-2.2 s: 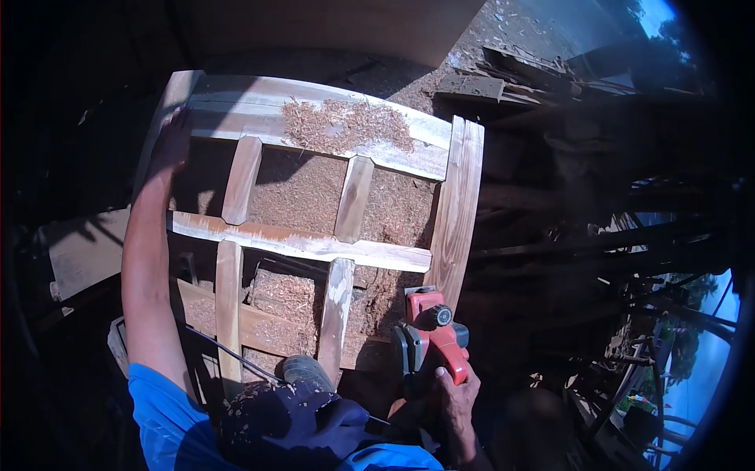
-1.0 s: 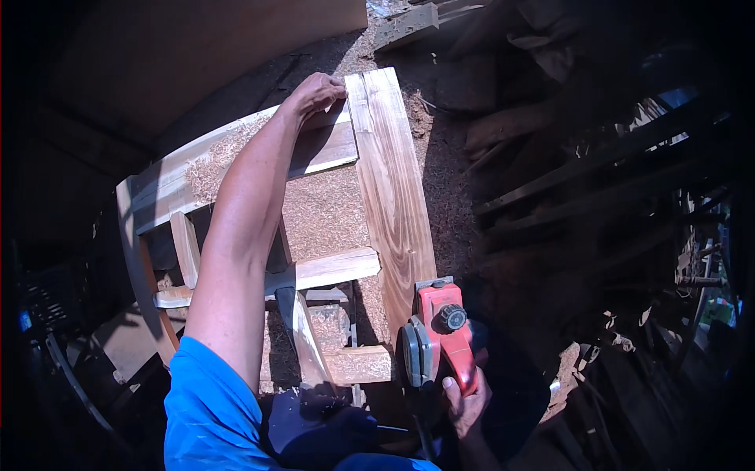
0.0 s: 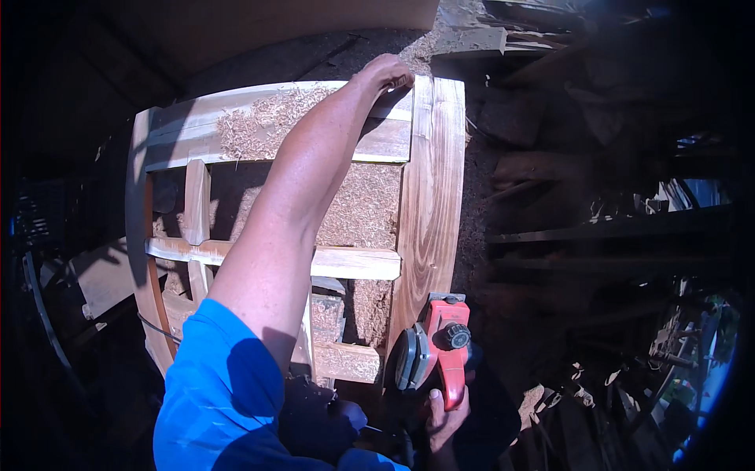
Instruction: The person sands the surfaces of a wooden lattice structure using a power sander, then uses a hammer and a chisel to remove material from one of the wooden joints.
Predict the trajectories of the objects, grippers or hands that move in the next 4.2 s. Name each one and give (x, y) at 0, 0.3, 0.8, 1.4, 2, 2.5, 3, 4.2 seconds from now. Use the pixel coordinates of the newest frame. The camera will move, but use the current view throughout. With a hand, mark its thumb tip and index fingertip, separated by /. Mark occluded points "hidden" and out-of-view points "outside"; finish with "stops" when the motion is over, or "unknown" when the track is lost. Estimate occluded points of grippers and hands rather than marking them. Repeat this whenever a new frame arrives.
red electric planer/sander: (436, 347) (438, 345) (436, 349) (427, 352) (225, 262) (211, 332) (214, 332) (224, 337)
left hand: (410, 83)/(401, 80) (404, 75)/(401, 76) (360, 98)/(348, 78) (261, 218)/(261, 204) (255, 378)/(247, 371) (277, 398)/(276, 390) (246, 390)/(237, 383) (275, 463)/(271, 454)
right hand: (434, 391)/(444, 390) (441, 389)/(449, 386) (449, 388)/(453, 379) (440, 384)/(450, 367) (237, 293)/(245, 281) (234, 364)/(217, 336) (249, 371)/(228, 343) (553, 464)/(551, 449)

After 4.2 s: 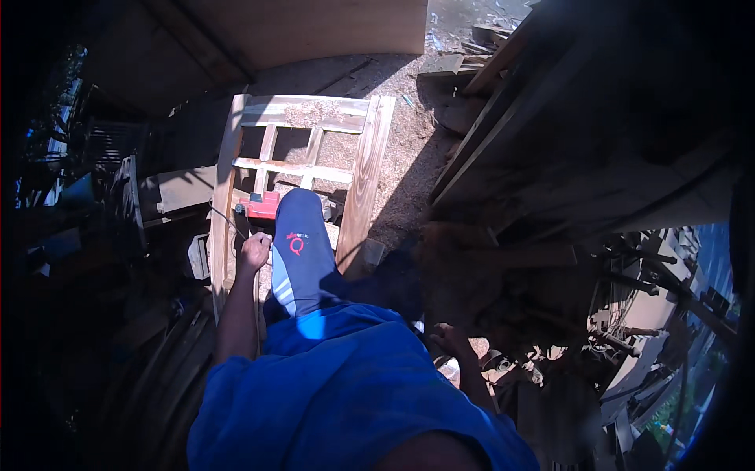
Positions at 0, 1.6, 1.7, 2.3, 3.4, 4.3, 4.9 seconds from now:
left hand: (269, 237)/(268, 241) (352, 238)/(364, 232) (356, 225)/(367, 222) (385, 140)/(389, 142) (367, 85)/(370, 89) (305, 128)/(310, 131) (256, 89)/(264, 90)
right hand: (430, 338)/(435, 329) (408, 88)/(411, 89) (408, 84)/(411, 85) (418, 38)/(420, 41) (334, 18)/(334, 21) (144, 118)/(142, 123) (113, 211)/(111, 216)

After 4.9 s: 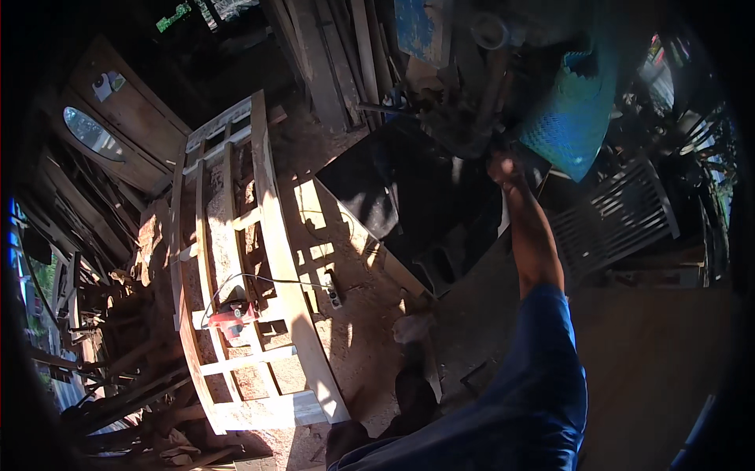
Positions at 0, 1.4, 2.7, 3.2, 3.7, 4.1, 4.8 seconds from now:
heavy hammer with wooden handle: hidden hidden outside (234, 456) (239, 449) (233, 446) (239, 444)
left hand: (297, 434)/(299, 433) (349, 443)/(347, 441) outside/(258, 470) (242, 450)/(251, 450) (229, 414)/(218, 405) (230, 412)/(226, 406) (226, 414)/(211, 405)
right hand: (485, 155)/(488, 143) (300, 386)/(292, 375) outside/(258, 467) (262, 457)/(267, 451) (254, 448)/(260, 452) (241, 449)/(250, 451) (242, 451)/(257, 452)

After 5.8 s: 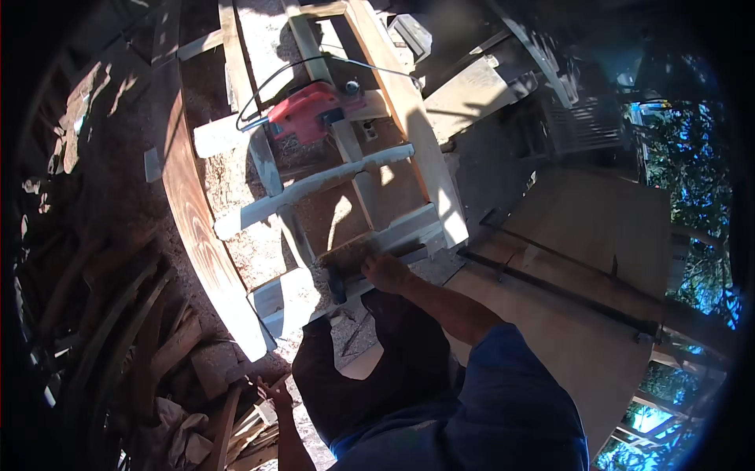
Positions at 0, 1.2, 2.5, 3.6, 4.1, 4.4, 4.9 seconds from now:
heavy hammer with wooden handle: (354, 268) (438, 209) (438, 209) (351, 285) (334, 289) stops
flat steel chisel: hidden hidden (514, 138) (299, 398) (224, 343) (219, 341) (224, 354)
left hand: (281, 378)/(256, 373) (401, 335)/(390, 342) (508, 177)/(503, 178) (319, 375)/(314, 368) (248, 331)/(245, 323) (239, 322)/(238, 317) (235, 338)/(233, 328)
right hand: (377, 276)/(376, 270) (535, 50)/(534, 48) (526, 106)/(520, 101) (402, 267)/(387, 252) (373, 268)/(354, 251) stops

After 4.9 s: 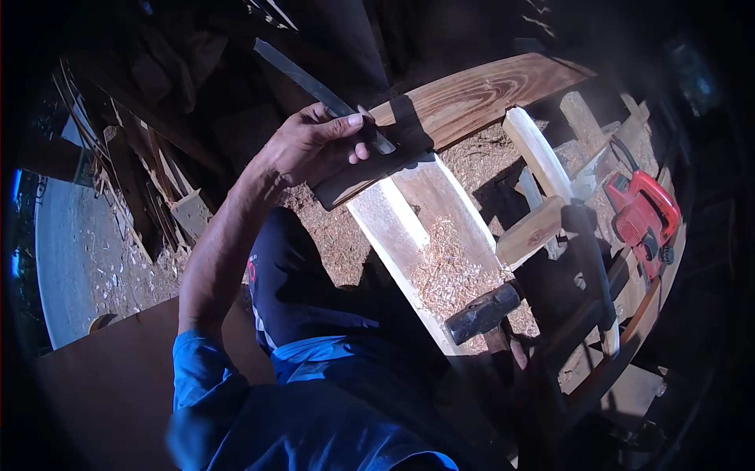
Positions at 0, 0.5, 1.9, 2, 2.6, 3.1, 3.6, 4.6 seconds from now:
heavy hammer with wooden handle: (487, 320) (486, 330) (603, 223) (625, 104) (531, 27) (582, 18) (585, 24) (460, 47)
flat steel chisel: (321, 94) (339, 86) (420, 100) (414, 97) (419, 95) (418, 97) (401, 99) (404, 131)
left hand: (359, 115)/(369, 120) (391, 142)/(387, 135) (426, 143)/(414, 136) (420, 142)/(407, 135) (417, 145)/(407, 134) (414, 148)/(398, 141) (406, 152)/(393, 145) (404, 157)/(390, 151)
right hand: (485, 373)/(516, 343) (493, 369)/(516, 337) (588, 287)/(614, 235) (614, 204)/(629, 142) (528, 100)/outside (546, 92)/(574, 3) (551, 84)/(559, 5) (516, 123)/(496, 38)

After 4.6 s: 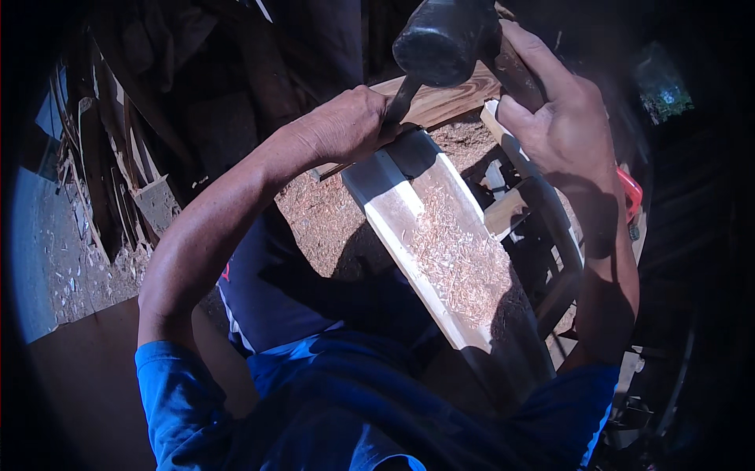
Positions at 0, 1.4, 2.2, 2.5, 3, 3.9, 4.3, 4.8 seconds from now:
heavy hammer with wooden handle: (454, 38) (556, 13) (593, 31) (477, 37) (472, 42) (465, 61) (504, 63) (512, 56)
flat steel chisel: (400, 104) (397, 94) (419, 116) (385, 94) (371, 77) (354, 69) (361, 67) (359, 63)
left hand: (399, 127)/(385, 122) (382, 136)/(370, 131) (393, 140)/(379, 133) (374, 136)/(368, 130) (365, 135)/(360, 128) (357, 126)/(349, 119) (366, 128)/(350, 122) (366, 124)/(354, 122)
right hand: (517, 83)/(507, 21) (524, 79)/(530, 27) (565, 78)/(568, 34) (485, 72)/(496, 9) (491, 91)/(496, 34) (479, 94)/(497, 26) (528, 114)/(543, 50) (519, 96)/(530, 31)

